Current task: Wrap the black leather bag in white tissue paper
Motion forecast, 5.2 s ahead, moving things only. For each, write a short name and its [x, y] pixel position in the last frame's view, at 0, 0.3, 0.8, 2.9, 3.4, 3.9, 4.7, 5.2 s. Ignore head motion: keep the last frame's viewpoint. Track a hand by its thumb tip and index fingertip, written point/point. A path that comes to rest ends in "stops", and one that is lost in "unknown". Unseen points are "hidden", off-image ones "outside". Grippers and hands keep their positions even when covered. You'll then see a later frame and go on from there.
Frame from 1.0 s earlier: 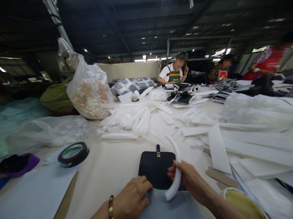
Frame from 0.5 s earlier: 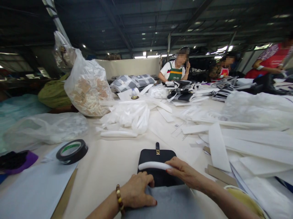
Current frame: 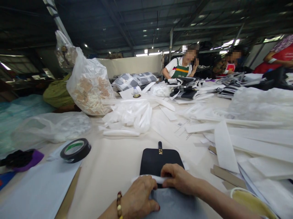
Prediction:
white foam strip: [155, 179] [157, 185] [173, 184] hidden hidden hidden hidden hidden
white tissue paper sheet: [169, 204] [169, 204] [174, 201] [142, 204] [142, 197] [162, 201] [162, 210] [165, 216]
left hand: [157, 211]/[157, 191] [158, 215]/[157, 195] [153, 211]/[157, 197] [162, 192]/[152, 191] [159, 189]/[160, 181] [155, 211]/[157, 195] [159, 218]/[155, 203] outside/[160, 197]
right hand: [165, 183]/[163, 179] [165, 190]/[162, 190] [183, 178]/[175, 175] unknown

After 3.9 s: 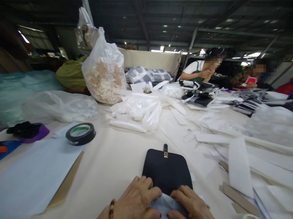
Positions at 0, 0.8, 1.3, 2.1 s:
white tissue paper sheet: [165, 208] [164, 218] outside outside
left hand: [156, 218]/[160, 201] outside/[157, 208] outside/[162, 203] outside/[162, 202]
right hand: [168, 214]/[170, 203] outside/[174, 215] outside/[173, 211] outside/[178, 211]

